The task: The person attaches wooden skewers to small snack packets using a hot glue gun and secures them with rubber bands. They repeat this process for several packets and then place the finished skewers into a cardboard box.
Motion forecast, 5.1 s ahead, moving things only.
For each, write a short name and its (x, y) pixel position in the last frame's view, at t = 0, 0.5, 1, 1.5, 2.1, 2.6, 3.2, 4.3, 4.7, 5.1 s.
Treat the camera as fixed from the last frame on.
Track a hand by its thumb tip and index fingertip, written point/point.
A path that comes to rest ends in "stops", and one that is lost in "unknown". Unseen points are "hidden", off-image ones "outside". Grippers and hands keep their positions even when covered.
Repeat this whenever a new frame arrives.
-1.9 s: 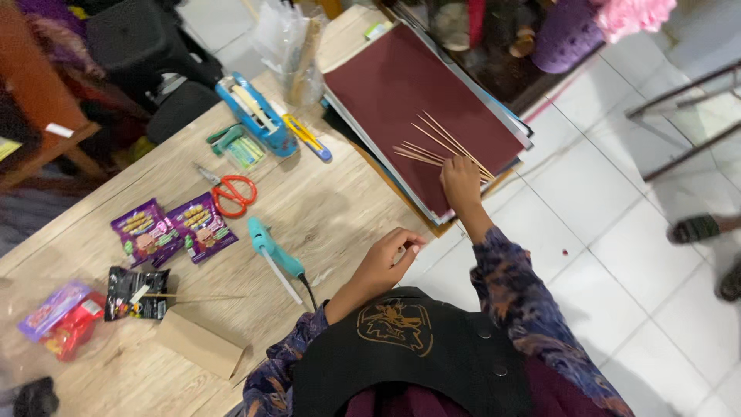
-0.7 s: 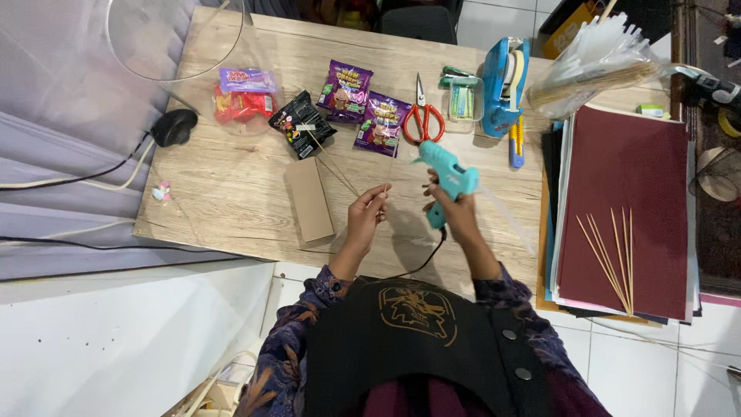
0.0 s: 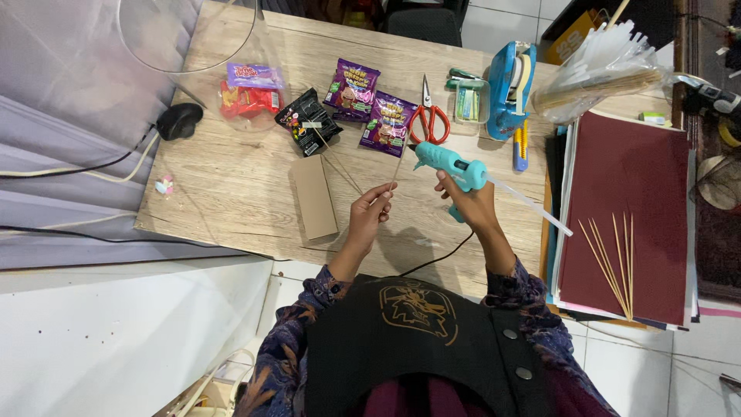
teal hot glue gun: (455, 170) (455, 168) (460, 162) (463, 156) (476, 170) (485, 177) (484, 184) stops
purple snack packet: (388, 124) (388, 124) (388, 124) (388, 124) (388, 124) (388, 124) (388, 124) (409, 145) stops
wooden skewer: (395, 178) (394, 178) (396, 177) (396, 177) (386, 175) (390, 177) (418, 170) (431, 203) (426, 199) (424, 198)
left hand: (389, 194)/(394, 183) (387, 192)/(393, 182) (388, 193)/(394, 182) (388, 193)/(394, 182) (383, 190)/(387, 178) (390, 190)/(392, 181) (421, 182)/(418, 176) (405, 151)/(406, 139) (404, 147)/(409, 141) (402, 146)/(407, 141)
right hand: (435, 166)/(435, 182) (437, 167)/(437, 187) (439, 157)/(441, 181) (441, 152)/(443, 177) (457, 175)/(468, 181) (470, 167)/(478, 177) (422, 192)/(421, 192) (434, 227)/(435, 224) (430, 223)/(431, 220) (427, 223)/(429, 220)

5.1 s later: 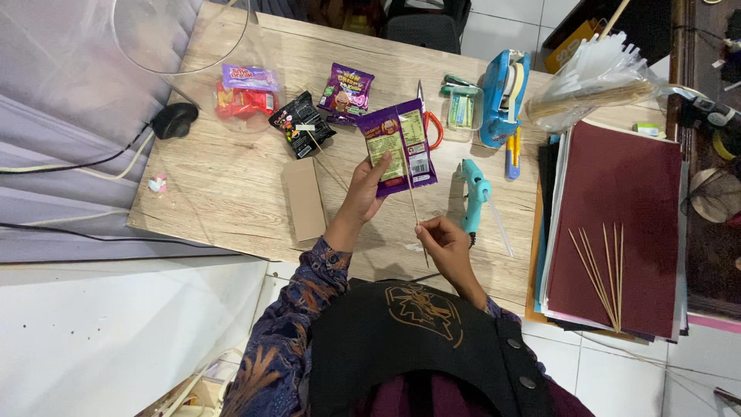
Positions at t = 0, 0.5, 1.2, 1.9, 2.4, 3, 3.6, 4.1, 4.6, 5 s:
purple snack packet: (397, 147) (396, 151) (391, 167) (391, 168) (390, 168) (391, 158) stops
wooden skewer: (413, 204) (412, 208) (405, 201) (403, 206) (402, 207) (409, 223) (417, 242) stops
left hand: (391, 151)/(397, 146) (390, 155)/(395, 151) (383, 166)/(370, 163) (401, 193)/(387, 169) (399, 192)/(390, 169) (460, 158)/(467, 135) (497, 133)/(506, 115) (495, 133)/(506, 111) (493, 135)/(513, 115) (494, 136)/(512, 119)
right hand: (415, 229)/(418, 226) (417, 228)/(418, 227) (410, 222)/(411, 221) (408, 224)/(407, 224) (409, 224)/(407, 224) (532, 219)/(533, 229) (507, 114)/(508, 117) (507, 121)/(504, 125) (507, 128)/(505, 131) (505, 131)/(503, 133)

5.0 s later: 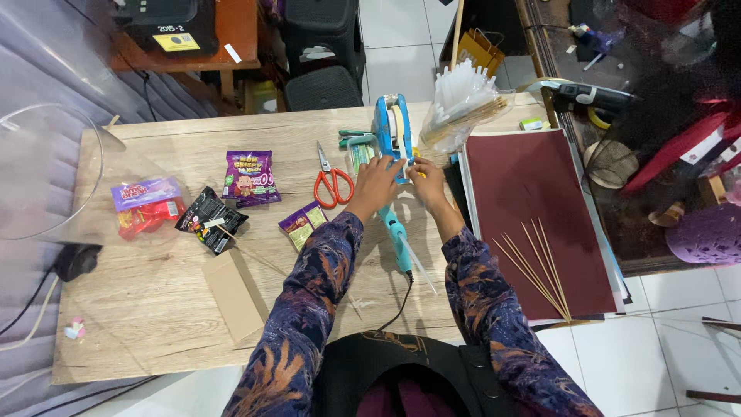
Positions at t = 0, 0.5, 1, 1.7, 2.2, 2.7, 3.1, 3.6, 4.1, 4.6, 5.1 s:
purple snack packet: (303, 225) (303, 225) (303, 225) (303, 225) (303, 225) (310, 239) stops
wooden skewer: (353, 306) (353, 306) (353, 306) (353, 306) (353, 306) (353, 306) (353, 306) (328, 273) stops
small strip of tape: hidden (405, 155) (371, 175) (313, 210) (315, 240) stops
left hand: (393, 182)/(404, 161) (392, 177)/(403, 162) (399, 184)/(403, 165) (316, 212)/(315, 208) (309, 243)/(306, 245) (304, 244)/(300, 246) (306, 243)/(302, 247) (308, 240)/(298, 244) (313, 242)/(298, 241) (313, 240)/(299, 239) (307, 239)/(300, 241)
right hand: (407, 168)/(407, 170) (405, 167)/(406, 169) (411, 175)/(409, 171) (321, 215)/(322, 208) (323, 237)/(323, 233) (321, 240)/(321, 233) (322, 238)/(322, 232) (322, 238)/(324, 238) (323, 240)/(327, 237) (324, 239)/(330, 233) (323, 242)/(331, 230)

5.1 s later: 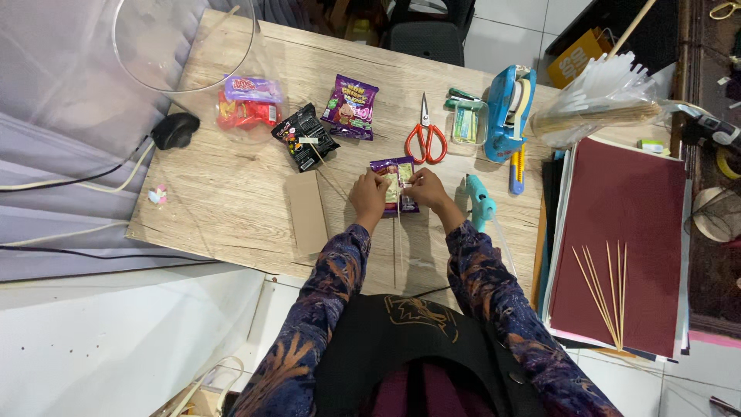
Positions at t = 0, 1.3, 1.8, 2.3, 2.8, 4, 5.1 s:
purple snack packet: (395, 186) (305, 139) stops
wooden skewer: (399, 225) (340, 177) (333, 178) (327, 180) stops
wooden skewer: hidden hidden hidden (609, 304) (600, 299) (404, 213) (399, 213)
left hand: (388, 182)/(380, 182) (330, 192)/(322, 171) (426, 205)/(424, 206) (492, 238)/(488, 244) (483, 236)/(477, 249) (405, 212)/(418, 203) (401, 211)/(413, 202)
right hand: (401, 191)/(411, 182) (319, 138)/(322, 125) (410, 204)/(408, 199) (592, 301)/(597, 300) (592, 288)/(597, 283) (457, 197)/(471, 189) (454, 209)/(461, 214)

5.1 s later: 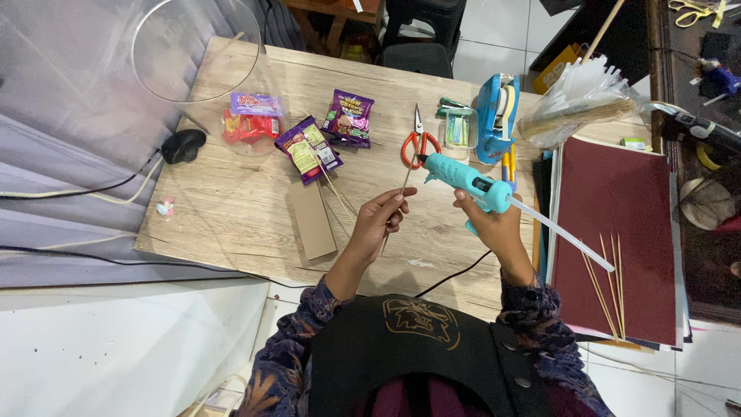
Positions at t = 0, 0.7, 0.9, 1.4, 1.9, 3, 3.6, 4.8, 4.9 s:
teal hot glue gun: (470, 185) (474, 176) (477, 173) (481, 170) (491, 208) (491, 214) stops
purple snack packet: (348, 117) (348, 117) (348, 117) (348, 117) (348, 117) (348, 112) (372, 107) (391, 185) (392, 185)
wooden skewer: (399, 199) (399, 199) (400, 199) (401, 200) (405, 200) (415, 185) (438, 210) (403, 221) (403, 220)
left hand: (401, 197)/(412, 190) (401, 198)/(411, 190) (401, 198)/(412, 191) (402, 198)/(414, 192) (405, 199)/(414, 188) (374, 137)/(365, 117) (368, 121)/(365, 103) (386, 203)/(386, 182) (386, 204)/(385, 182)
right hand: (450, 187)/(457, 192) (455, 175)/(455, 185) (445, 170)/(449, 182) (454, 171)/(460, 181) (468, 194)/(480, 201) (417, 198)/(414, 198) (440, 208)/(436, 207) (413, 233)/(414, 231) (412, 233)/(413, 231)

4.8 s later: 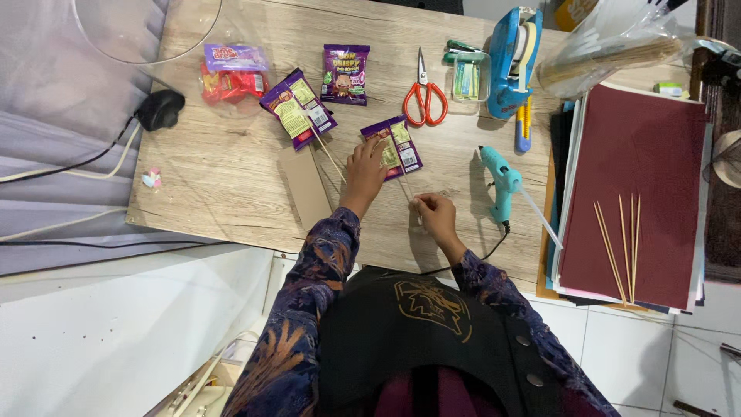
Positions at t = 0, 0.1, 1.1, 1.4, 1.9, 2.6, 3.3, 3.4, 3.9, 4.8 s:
wooden skewer: (404, 186) (405, 186) (404, 186) (404, 185) (403, 185) (402, 182) hidden hidden hidden (419, 226)
left hand: (386, 168)/(385, 144) (386, 168)/(384, 144) (387, 168)/(384, 144) (388, 171)/(382, 145) (388, 175)/(382, 147) (389, 173)/(382, 148) (506, 99)/(511, 85) (508, 100)/(512, 84) (502, 104)/(513, 88) (502, 107)/(521, 87)
right hand: (416, 200)/(416, 197) (414, 200)/(415, 197) (413, 203)/(415, 201) (411, 205)/(413, 203) (410, 204)/(412, 205) (411, 206)/(413, 207) (539, 80)/(539, 83) (524, 85)/(525, 84) (518, 77)/(525, 83) (512, 101)/(514, 102)

